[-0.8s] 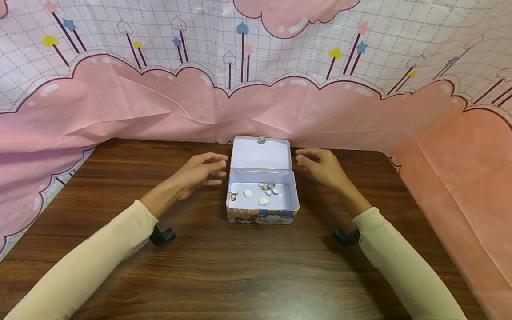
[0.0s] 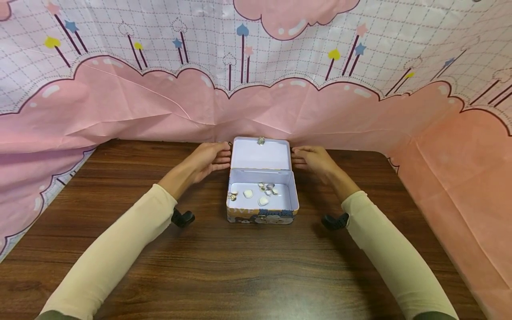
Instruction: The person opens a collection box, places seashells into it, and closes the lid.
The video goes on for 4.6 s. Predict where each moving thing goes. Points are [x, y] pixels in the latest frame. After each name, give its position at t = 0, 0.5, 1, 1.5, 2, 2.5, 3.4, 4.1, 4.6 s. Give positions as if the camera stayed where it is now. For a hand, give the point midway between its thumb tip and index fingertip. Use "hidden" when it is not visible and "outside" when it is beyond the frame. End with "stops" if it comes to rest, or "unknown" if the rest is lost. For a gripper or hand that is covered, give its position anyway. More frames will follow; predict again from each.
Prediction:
hinged tin box with cartoon bears: [262, 185] [261, 183] [262, 181] [260, 174] [260, 171] [259, 167] [259, 172] stops
left hand: [233, 147] [234, 141] [234, 136] [235, 131] [234, 130] [231, 130] [235, 146] [237, 156] [236, 161]
right hand: [296, 151] [294, 148] [293, 145] [295, 140] [296, 138] [295, 139] [296, 148] [296, 160] [293, 180]

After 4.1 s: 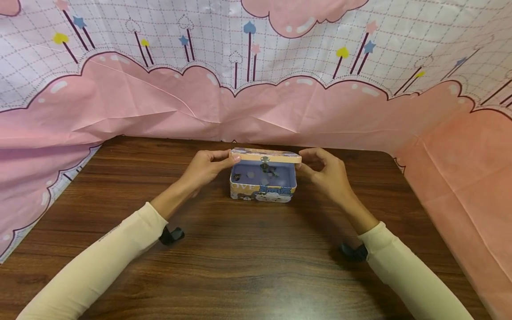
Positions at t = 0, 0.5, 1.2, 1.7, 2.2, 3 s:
left hand: [242, 155] [241, 160] [244, 168] [245, 173] [244, 176] [253, 172]
right hand: [302, 160] [298, 180] [277, 192] [277, 196] [275, 200] [278, 178]

